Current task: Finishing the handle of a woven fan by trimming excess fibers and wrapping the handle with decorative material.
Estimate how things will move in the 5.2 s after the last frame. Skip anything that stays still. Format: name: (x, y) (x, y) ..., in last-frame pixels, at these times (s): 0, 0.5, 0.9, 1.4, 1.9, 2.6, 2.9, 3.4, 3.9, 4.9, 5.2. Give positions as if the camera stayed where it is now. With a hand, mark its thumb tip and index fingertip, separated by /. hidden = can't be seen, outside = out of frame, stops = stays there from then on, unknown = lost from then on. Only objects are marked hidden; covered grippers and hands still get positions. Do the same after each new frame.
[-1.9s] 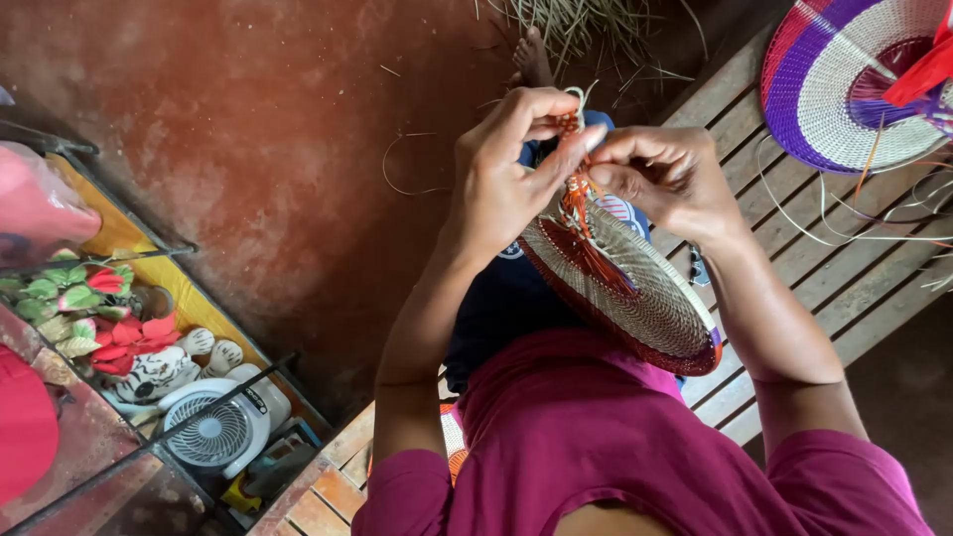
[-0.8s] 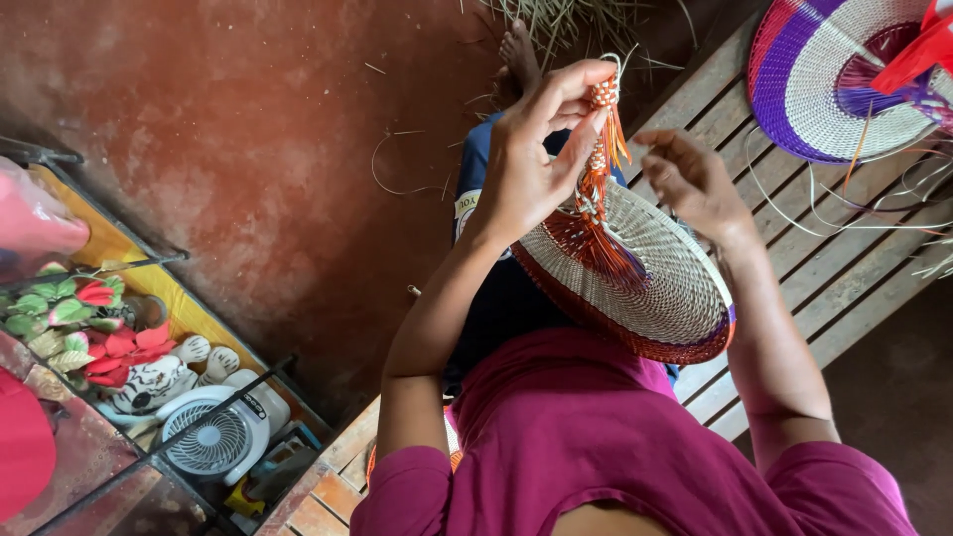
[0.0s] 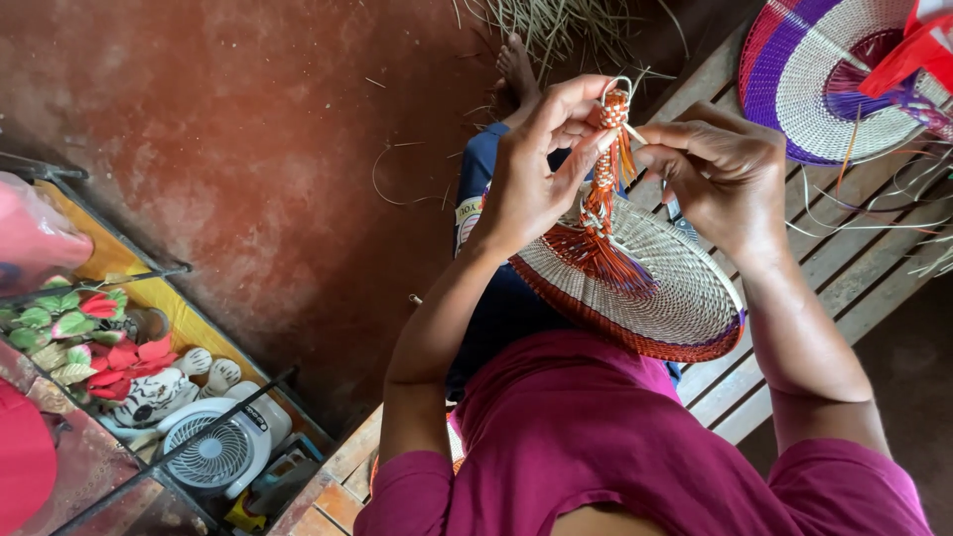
left hand: (613, 137)/(609, 82) (612, 142)/(604, 87) (611, 141)/(606, 87) (607, 149)/(601, 96) (602, 157)/(600, 107) stops
right hand: (639, 146)/(634, 135) (644, 155)/(632, 137) (641, 152)/(629, 135) (625, 152)/(624, 153) (680, 149)/(637, 141) (624, 150)/(656, 143) (613, 160)/(618, 144) (622, 164)/(624, 172) (613, 172)/(622, 176) (618, 150)/(633, 162) (612, 142)/(630, 162)

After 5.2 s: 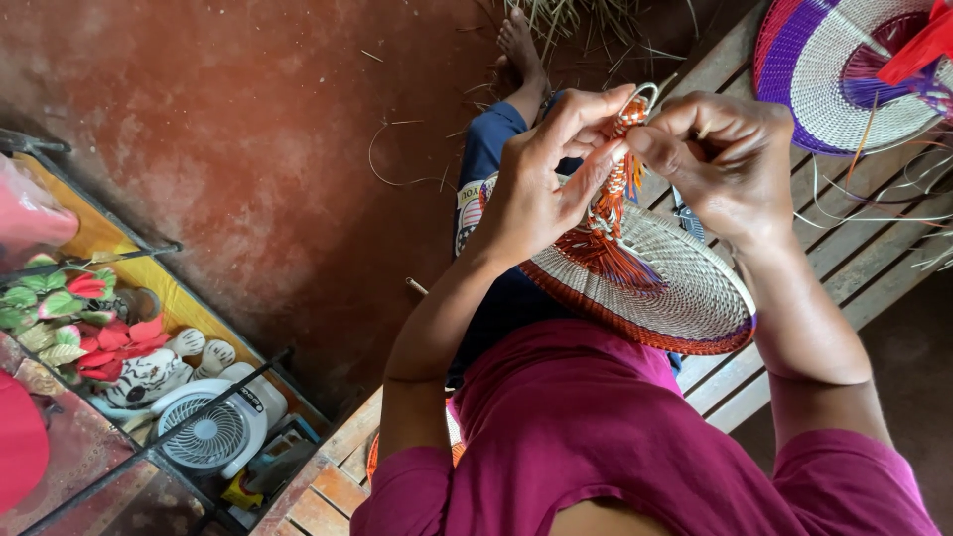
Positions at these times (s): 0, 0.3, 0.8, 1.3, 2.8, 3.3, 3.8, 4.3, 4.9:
small pale weaving pick: hidden (704, 117) (694, 119) (663, 129) (632, 131) (652, 146) hidden hidden hidden
left hand: (618, 151)/(624, 93) (619, 150)/(618, 89) (621, 149)/(621, 91) (624, 153)/(622, 93) (605, 149)/(615, 110) (588, 141)/(603, 111) (600, 135)/(590, 123) (544, 67)/(532, 61) (626, 136)/(609, 83)
right hand: (632, 130)/(649, 152) (646, 131)/(657, 141) (637, 127)/(642, 126) (711, 148)/(660, 114) (658, 135)/(638, 122) (633, 167)/(626, 125) (586, 218)/(609, 147) (585, 214)/(605, 165) (656, 167)/(638, 147)

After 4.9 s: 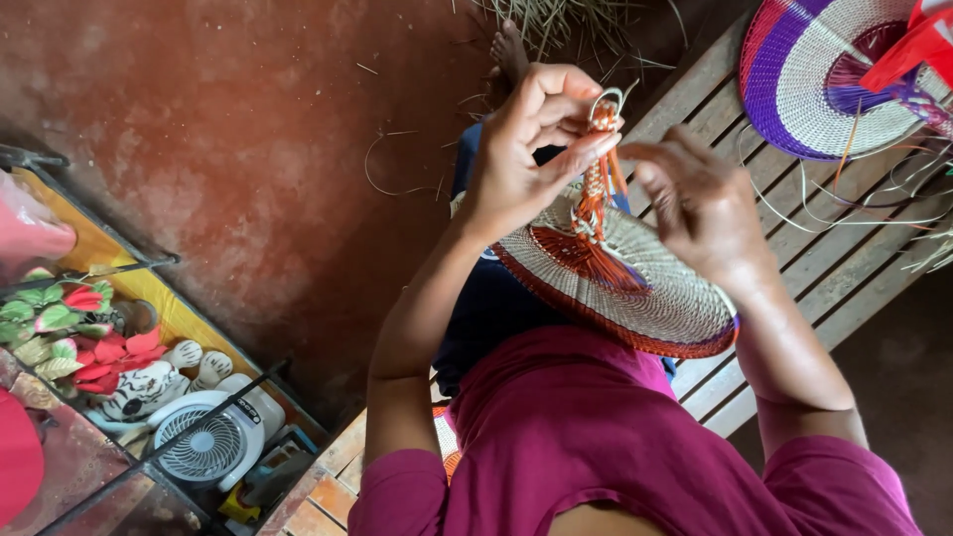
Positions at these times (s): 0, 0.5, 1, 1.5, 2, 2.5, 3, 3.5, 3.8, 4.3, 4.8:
woven fan with orange and white handle: (608, 268) (567, 240) (570, 237) (571, 246) (573, 258) (574, 259) (575, 272) (577, 333) (589, 371) (606, 398) (604, 385)
small pale weaving pick: hidden (701, 139) (620, 126) (613, 130) (622, 147) (619, 154) (616, 160) (615, 236) (622, 280) hidden hidden
left hand: (610, 148)/(591, 98) (610, 128)/(585, 89) (600, 142)/(581, 94) (603, 152)/(586, 108) (609, 172)/(608, 134) (602, 166)/(610, 128) (594, 186)/(599, 137) (596, 247)/(605, 210) (604, 278)/(614, 253) (611, 300)/(626, 281) (619, 290)/(631, 267)
right hand: (640, 178)/(624, 157) (692, 142)/(689, 130) (623, 134)/(623, 121) (623, 139)/(612, 123) (645, 149)/(624, 153) (627, 146)/(614, 156) (623, 163)/(619, 162) (621, 249)/(620, 241) (633, 285)/(622, 278) (634, 313)/(627, 306) (655, 295)/(640, 290)

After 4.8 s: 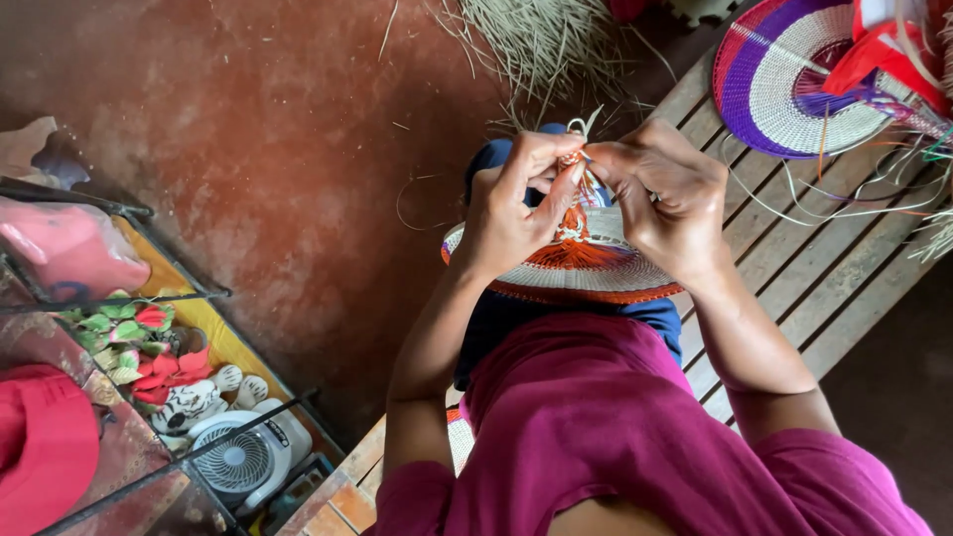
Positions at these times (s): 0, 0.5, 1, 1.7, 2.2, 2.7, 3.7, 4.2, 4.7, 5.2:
woven fan with orange and white handle: (570, 250) (544, 215) (538, 194) (561, 193) (549, 195) (549, 196) (538, 196) stops
left hand: (576, 172)/(580, 144) (547, 140)/(543, 111) (539, 121)/(539, 96) (561, 129)/(558, 85) (538, 128)/(526, 75) (542, 136)/(524, 84) (531, 138)/(515, 90) (526, 136)/(512, 86) (525, 134)/(513, 84) (531, 134)/(524, 86)
right hand: (597, 158)/(585, 155) (558, 127)/(552, 125) (550, 101)/(539, 102) (580, 103)/(568, 123) (559, 123)/(559, 102) (543, 121)/(548, 118) (540, 136)/(569, 155) (537, 134)/(562, 153) (526, 129)/(545, 143) (525, 120)/(546, 129)

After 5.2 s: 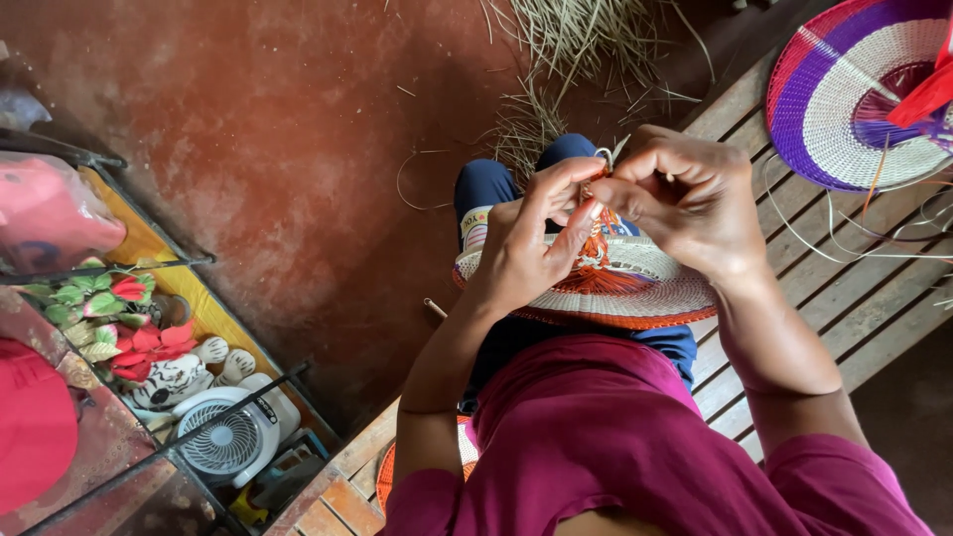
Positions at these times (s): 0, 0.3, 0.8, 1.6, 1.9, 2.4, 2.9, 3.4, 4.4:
woven fan with orange and white handle: (596, 275) (589, 274) (586, 255) (607, 227) (598, 217) (561, 244) (553, 233) (560, 232) (551, 228)
folding knife with dark handle: hidden hidden (733, 219) (733, 219) (733, 219) (705, 240) (676, 265) (638, 238) (617, 209)
left hand: (593, 205)/(598, 158) (573, 186)/(575, 167) (541, 124)/(517, 89) (588, 115)/(578, 87) (587, 111)/(584, 78) (536, 122)/(527, 96) (561, 88)/(554, 68) (576, 75)/(581, 78) (543, 37)/(563, 56)
right hand: (588, 189)/(612, 203) (592, 225)/(615, 179) (604, 219)/(608, 213) (831, 125)/(858, 107) (719, 233)/(726, 224) (688, 246)/(713, 233) (692, 257)/(694, 245) (673, 242)/(668, 232) (660, 233)/(656, 226)

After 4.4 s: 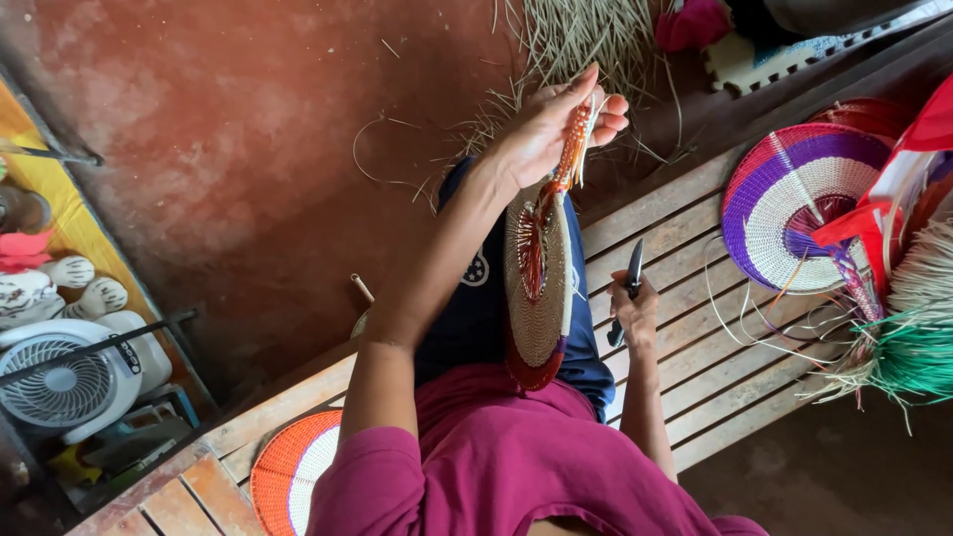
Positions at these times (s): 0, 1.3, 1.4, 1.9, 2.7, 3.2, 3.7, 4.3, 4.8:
woven fan with orange and white handle: (538, 268) (542, 258) (541, 258) (542, 259) (532, 278) (533, 250) (525, 271) (536, 257) (571, 260)
folding knife with dark handle: (628, 286) (664, 165) (661, 160) (662, 157) (638, 142) (625, 133) (583, 108) (626, 270) (678, 312)
left hand: (592, 75)/(603, 101) (617, 104)/(601, 104) (617, 106)/(598, 104) (618, 109)/(601, 106) (663, 102)/(659, 76) (592, 92)/(565, 87) (646, 135)/(653, 130) (598, 124)/(607, 83) (687, 179)/(704, 154)
right hand: (617, 286)/(614, 277) (619, 170)/(623, 141) (616, 165)/(619, 135) (614, 164)/(617, 136) (602, 155)/(603, 136) (593, 145)/(598, 111) (599, 148)/(608, 160) (635, 241)/(603, 239) (617, 297)/(606, 296)

